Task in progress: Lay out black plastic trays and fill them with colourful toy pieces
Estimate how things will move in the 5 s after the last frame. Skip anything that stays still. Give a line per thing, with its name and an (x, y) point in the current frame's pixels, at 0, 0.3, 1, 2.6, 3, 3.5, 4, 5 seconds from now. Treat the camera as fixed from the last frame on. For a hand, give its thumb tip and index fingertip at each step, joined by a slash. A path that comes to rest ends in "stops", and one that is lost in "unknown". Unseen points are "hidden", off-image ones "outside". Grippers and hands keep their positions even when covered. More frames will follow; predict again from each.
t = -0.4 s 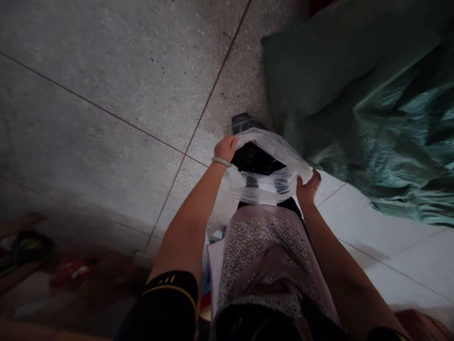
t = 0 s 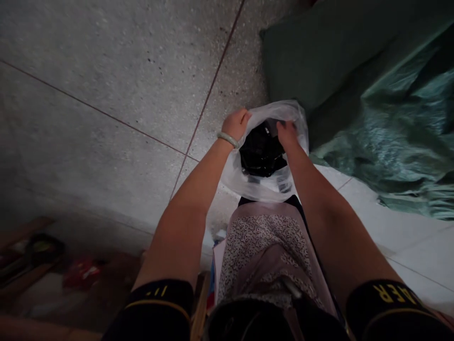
clear plastic bag of black trays: (266, 153) (269, 154) (275, 166) (277, 171) stops
green woven sack with tied corner: (369, 104) (369, 104) (369, 104) (369, 104) (369, 104) (369, 104) (408, 56) (391, 61)
black plastic tray: hidden hidden hidden outside (300, 169) (262, 154) hidden hidden
left hand: (251, 114)/(248, 120) (249, 111)/(248, 118) (292, 151)/(286, 135) outside (305, 162)/(283, 150) (261, 159)/(249, 150) (430, 44)/outside (378, 38)/(396, 14)
right hand: (275, 128)/(278, 124) (268, 189)/(267, 183) (300, 195)/(291, 190) outside outside (330, 195)/(317, 188) (373, 104)/(372, 91) (383, 78)/(385, 67)

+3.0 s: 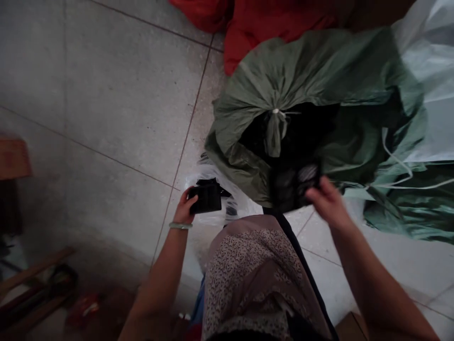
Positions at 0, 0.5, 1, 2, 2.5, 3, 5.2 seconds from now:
green woven sack with tied corner: (309, 123) (309, 123) (300, 107) (290, 111) (281, 114) stops
black plastic tray: (205, 198) (204, 187) hidden hidden hidden hidden hidden
bunch of black plastic trays: hidden hidden hidden (264, 127) (298, 169) (207, 194) hidden
left hand: (201, 194)/(195, 186) (201, 191)/(195, 184) (244, 123)/(250, 91) (252, 110)/(259, 97) (185, 181)/(182, 167) (201, 207)/(197, 202) (209, 195)/(204, 192)
right hand: (298, 187)/(295, 176) (217, 216)/(213, 212) (262, 147)/(264, 138) (265, 130)/(269, 122) (287, 182)/(294, 168) (211, 207)/(212, 196) unknown

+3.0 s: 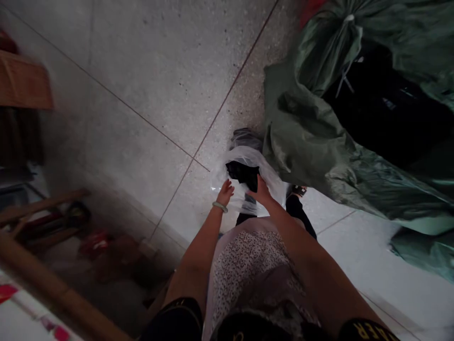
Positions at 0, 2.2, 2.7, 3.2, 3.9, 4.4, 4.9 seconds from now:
bunch of black plastic trays: hidden hidden (373, 114) (269, 193) hidden hidden hidden
left hand: (233, 187)/(227, 180) (244, 176)/(236, 171) (227, 189)/(226, 190) (222, 199)/(223, 193) (245, 184)/(240, 178) unknown

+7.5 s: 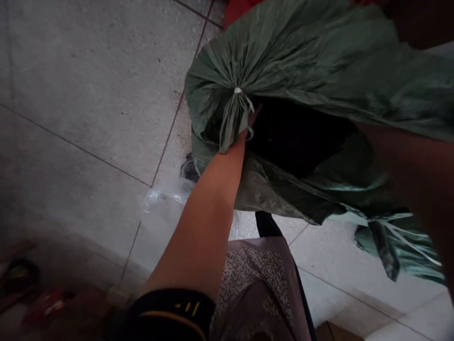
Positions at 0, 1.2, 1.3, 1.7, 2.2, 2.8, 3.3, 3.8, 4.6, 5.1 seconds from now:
clear plastic bag of black trays: (174, 208) (174, 208) (174, 208) (174, 208) (174, 208) (180, 222) (182, 218) (184, 215) (190, 213) (190, 213)
bunch of black plastic trays: hidden (316, 234) (316, 239) (318, 265) (202, 247) hidden hidden hidden hidden hidden
bunch of black plastic trays: hidden hidden hidden (235, 150) (160, 249) hidden hidden hidden hidden hidden

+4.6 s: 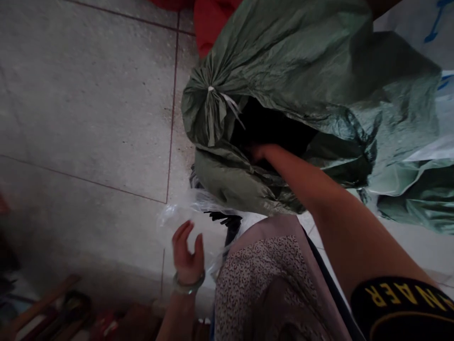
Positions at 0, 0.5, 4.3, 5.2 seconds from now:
left hand: (200, 239)/(193, 227) (242, 136)/(247, 133) (197, 240)/(186, 221) (248, 151)/(237, 131)
right hand: (250, 166)/(242, 151) (272, 172)/(259, 167) (308, 148)/(295, 138) (284, 156)/(287, 147)

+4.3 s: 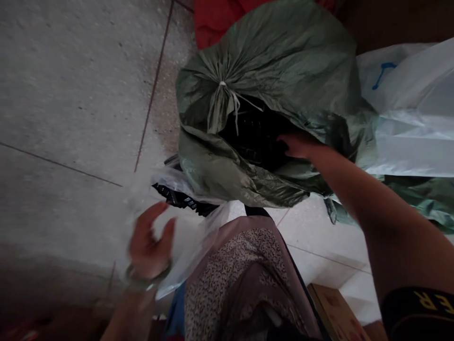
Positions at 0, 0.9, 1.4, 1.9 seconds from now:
left hand: (172, 222)/(163, 203) (232, 145)/(225, 124) (242, 147)/(246, 140) (239, 151)/(240, 128)
right hand: (284, 151)/(275, 141) (264, 155)/(267, 148) (276, 158)/(272, 156) (301, 158)/(301, 145)

